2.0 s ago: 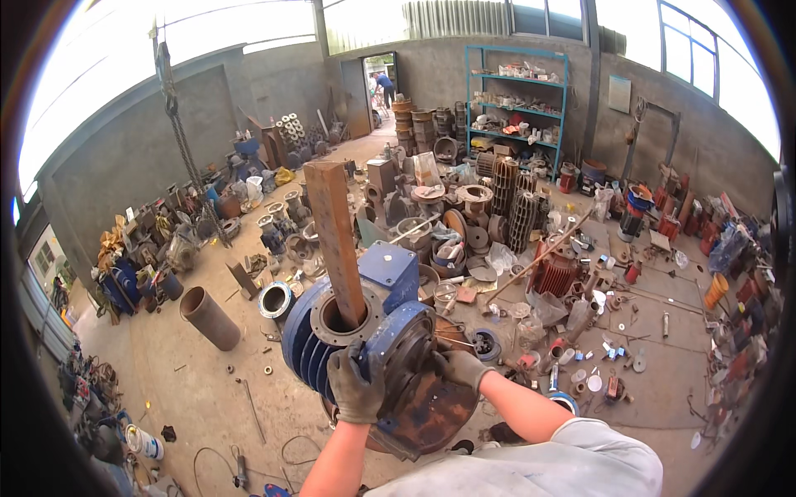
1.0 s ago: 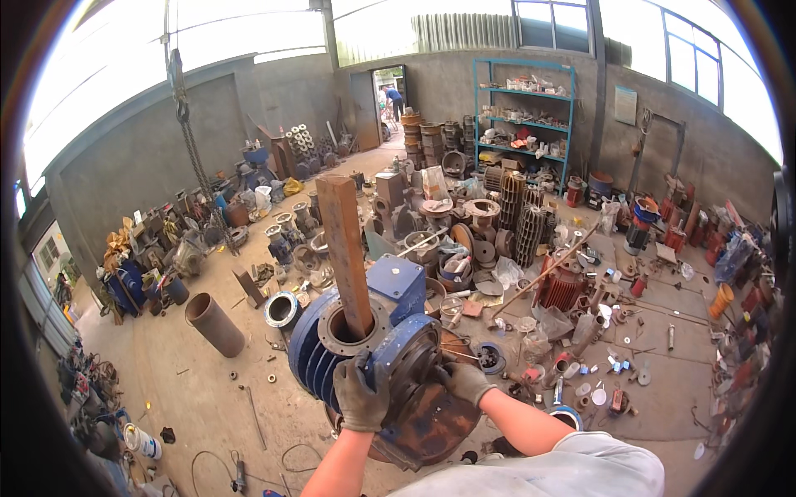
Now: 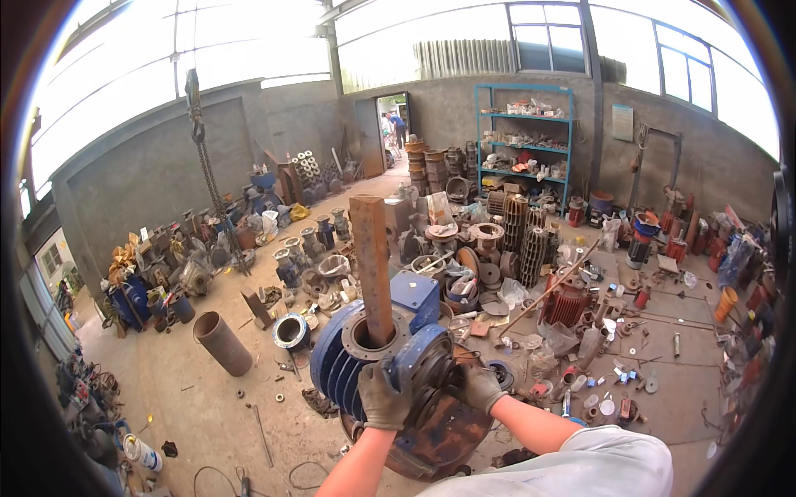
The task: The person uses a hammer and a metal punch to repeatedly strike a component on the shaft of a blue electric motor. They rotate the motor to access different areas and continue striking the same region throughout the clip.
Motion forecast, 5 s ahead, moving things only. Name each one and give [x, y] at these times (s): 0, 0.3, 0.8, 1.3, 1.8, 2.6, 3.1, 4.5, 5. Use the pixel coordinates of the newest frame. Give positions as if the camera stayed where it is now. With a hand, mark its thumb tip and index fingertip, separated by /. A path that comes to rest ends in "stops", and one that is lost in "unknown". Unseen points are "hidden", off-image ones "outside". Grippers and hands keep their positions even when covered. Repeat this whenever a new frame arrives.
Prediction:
blue electric motor: [382, 352] [382, 352] [381, 354] [398, 344] [386, 359] stops
left hand: [404, 368]/[391, 358] [406, 366]/[393, 358] [407, 366]/[392, 357] [419, 411]/[409, 402] outside/[468, 483] outside/[487, 490] outside/[476, 486] [388, 389]/[393, 389] [385, 392]/[391, 389]
right hand: [450, 380]/[457, 371] [453, 380]/[460, 369] [451, 383]/[459, 370] [447, 384]/[453, 376] [458, 397]/[461, 384] [457, 398]/[459, 383] [453, 379]/[460, 372] [447, 378]/[446, 367] [455, 384]/[447, 380]

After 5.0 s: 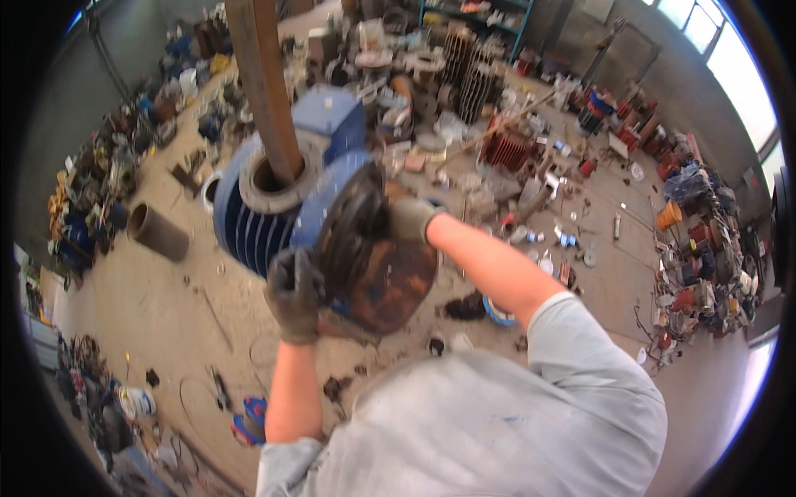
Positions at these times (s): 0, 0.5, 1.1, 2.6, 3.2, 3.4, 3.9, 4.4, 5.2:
claw hammer: [314, 319] [314, 319] [314, 319] [318, 300] [225, 377] [206, 449] hidden hidden [562, 275]
metal punch: [351, 328] [351, 328] [346, 330] [271, 382] [268, 458] [278, 464] hidden hidden [443, 276]
left hand: [296, 259]/[303, 252] [307, 352]/[312, 351] [357, 331]/[373, 339] [295, 402]/[293, 400] [272, 455]/[269, 458] [280, 463]/[276, 466] [244, 451]/[248, 444] [262, 419]/[270, 417] [261, 292]/[318, 320]
right hand: [385, 231]/[376, 226] [378, 227]/[379, 214] [376, 226]/[374, 207] [349, 326]/[357, 313] [288, 399]/[287, 376] [233, 459]/[235, 441] unknown

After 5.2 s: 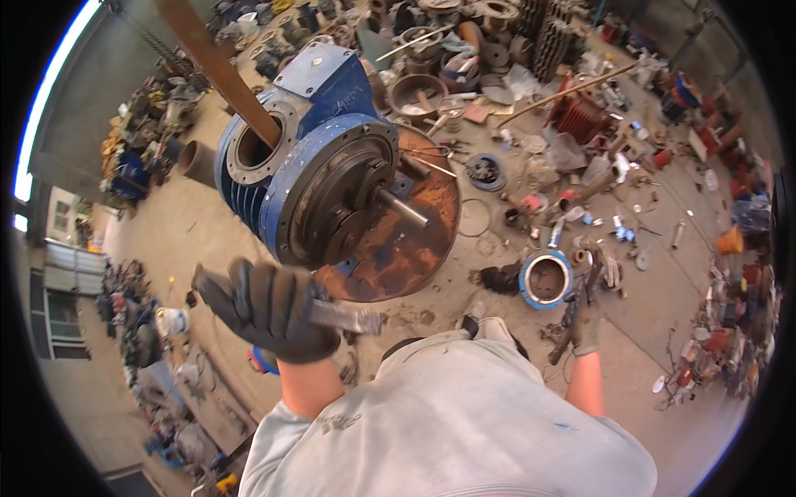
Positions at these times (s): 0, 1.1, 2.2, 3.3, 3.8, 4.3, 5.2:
claw hammer: [587, 296] [605, 225] [546, 182] [565, 145] [570, 134] [581, 150] [575, 155]
metal punch: [326, 316] [481, 188] [445, 163] [443, 154] [465, 158] [446, 150] [482, 156]
left hand: [203, 276]/[242, 309] [485, 190]/[464, 175] [447, 169]/[428, 156] [446, 158]/[428, 149] [463, 165]/[447, 152] [449, 147]/[438, 146] [479, 161]/[466, 151]
right hand: [581, 289]/[571, 299] [595, 232]/[582, 253] [531, 201]/[517, 206] [555, 165]/[549, 166] [555, 149]/[555, 173] [575, 155]/[573, 186] [569, 167]/[566, 197]

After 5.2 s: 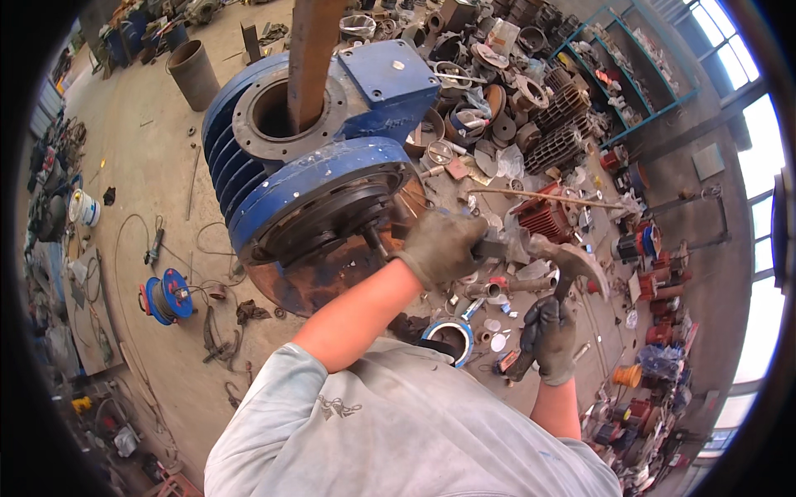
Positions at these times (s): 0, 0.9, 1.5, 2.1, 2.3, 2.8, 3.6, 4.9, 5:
claw hammer: [560, 290] [566, 257] [576, 264] [577, 282] [541, 319] [505, 369] [399, 449] outside [367, 393]
metal punch: [485, 248] [460, 214] [465, 221] [474, 245] [493, 284] [432, 386] [364, 318] [379, 303] [381, 297]
left hand: [480, 252]/[474, 237] [467, 218]/[458, 207] [467, 226]/[458, 217] [484, 244]/[474, 237] [484, 294]/[500, 261] [436, 379]/[445, 373] [381, 329]/[381, 312] [397, 306]/[394, 293] [403, 304]/[398, 289]
right hand: [550, 297]/[533, 317] [535, 258]/[520, 280] [575, 271]/[558, 286] [568, 285]/[555, 304] [541, 315]/[528, 331] [504, 361]/[490, 373] [389, 444]/[369, 448] [328, 470]/[331, 460] [348, 399]/[355, 390]

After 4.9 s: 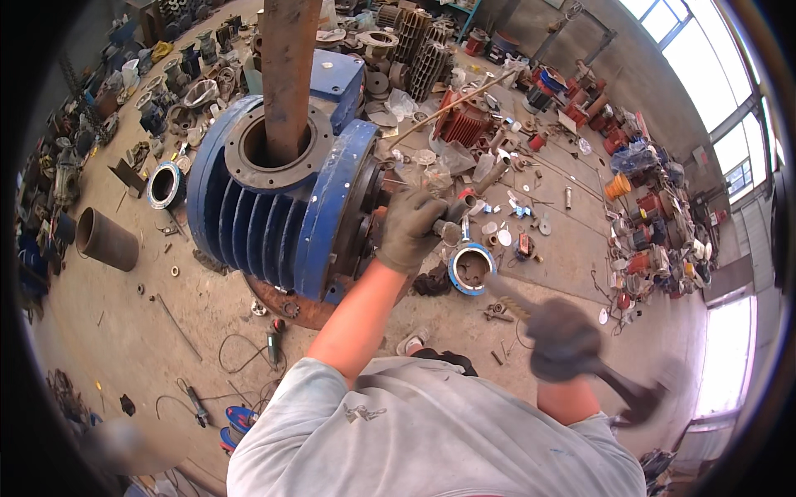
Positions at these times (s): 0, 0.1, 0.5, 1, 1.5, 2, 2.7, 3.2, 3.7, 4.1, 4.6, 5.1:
claw hammer: [597, 367] [493, 288] [637, 295] [584, 279] [502, 250] [541, 284] [637, 209] [565, 172] [560, 163] [558, 179] [600, 113] [619, 99]
metal punch: [442, 229] [439, 223] [477, 220] [459, 198] [448, 189] [466, 191] [456, 164] [454, 161] [452, 156] [457, 151] [448, 142] [447, 144]
left hand: [453, 220]/[447, 211] [457, 215]/[446, 207] [484, 211]/[474, 206] [466, 194]/[455, 189] [461, 186]/[449, 184] [465, 196]/[462, 183] [456, 169]/[452, 154] [453, 162]/[444, 159] [449, 155]/[443, 154] [453, 150]/[448, 148] [445, 144]/[440, 143] [440, 143]/[436, 145]
right hand: [540, 338]/[534, 331] [486, 305]/[484, 294] [615, 289]/[585, 301] [574, 279]/[557, 294] [508, 268]/[504, 273] [528, 287]/[517, 300] [626, 212]/[602, 229] [566, 187]/[541, 200] [561, 173]/[549, 187] [555, 185]/[547, 205] [599, 111]/[583, 131] [614, 105]/[595, 115]

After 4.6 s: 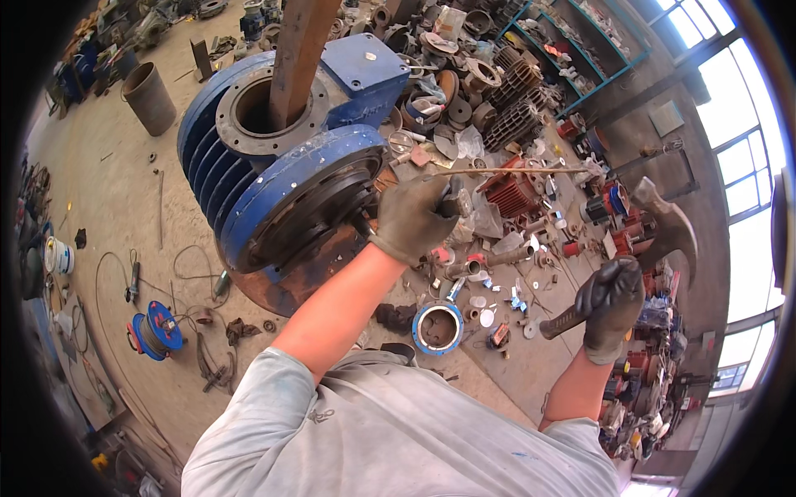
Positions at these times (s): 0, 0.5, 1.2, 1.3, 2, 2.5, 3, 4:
claw hammer: [637, 263] [666, 261] [528, 287] [523, 286] [537, 252] [511, 253] [519, 275] [515, 274]
metal punch: [453, 201] [450, 202] [471, 238] [461, 225] [456, 202] [454, 209] [457, 209] [479, 240]
left hand: [449, 202]/[444, 197] [443, 197]/[436, 197] [462, 231]/[463, 226] [457, 219]/[456, 217] [452, 198]/[449, 195] [454, 203]/[450, 199] [457, 205]/[452, 203] [483, 231]/[470, 231]
right hand: [636, 261]/[606, 272] [655, 265]/[627, 264] [524, 290]/[509, 306] [518, 293]/[504, 309] [537, 257]/[527, 269] [507, 254]/[500, 267] [514, 281]/[506, 296] [509, 278]/[502, 292]

